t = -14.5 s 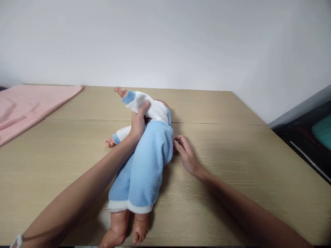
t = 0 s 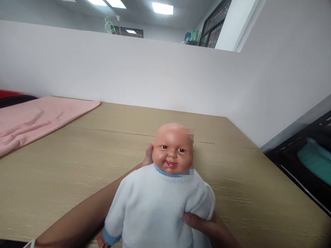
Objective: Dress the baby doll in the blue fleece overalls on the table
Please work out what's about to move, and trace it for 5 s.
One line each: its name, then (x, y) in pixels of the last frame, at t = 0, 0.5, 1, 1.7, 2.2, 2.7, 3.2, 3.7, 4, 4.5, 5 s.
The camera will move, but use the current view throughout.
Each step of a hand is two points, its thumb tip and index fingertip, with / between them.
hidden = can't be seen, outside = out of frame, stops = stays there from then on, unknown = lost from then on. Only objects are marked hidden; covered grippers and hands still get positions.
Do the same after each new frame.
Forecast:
baby doll in white clothes: (163, 220) (162, 184) (170, 165) (167, 161) stops
right hand: (183, 212)/(178, 191) (177, 172)/(173, 164) (189, 154)/(187, 153) (188, 156)/(188, 151) (189, 156)/(187, 154) (188, 156)/(186, 154) (189, 156)/(186, 152) (189, 157)/(187, 154) (189, 156)/(188, 153) stops

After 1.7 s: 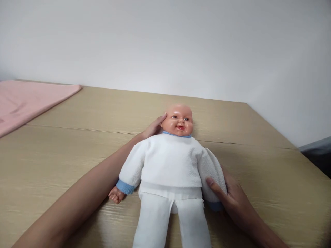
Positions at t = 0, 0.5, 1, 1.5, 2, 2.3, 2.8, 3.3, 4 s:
left hand: (168, 112)/(184, 122) (168, 113)/(185, 122) (169, 114)/(183, 122) (170, 115)/(182, 122) (166, 114)/(179, 122) (165, 111)/(180, 121) (164, 112)/(178, 123) stops

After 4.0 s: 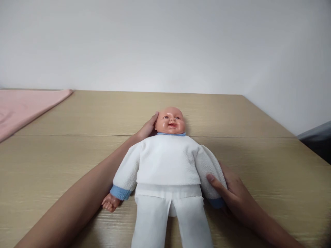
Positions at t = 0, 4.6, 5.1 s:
baby doll in white clothes: (169, 178) (168, 164) (168, 164)

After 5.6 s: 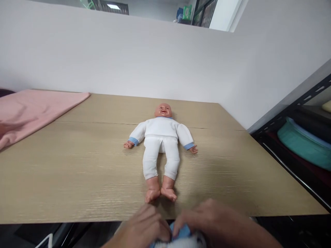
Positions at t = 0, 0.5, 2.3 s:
blue fleece overalls: (178, 238) (170, 203) (167, 189)
left hand: outside (158, 189)/(158, 162) (149, 190)/(165, 181)
right hand: outside/(176, 246) (172, 168)/(181, 166) (188, 198)/(164, 190)

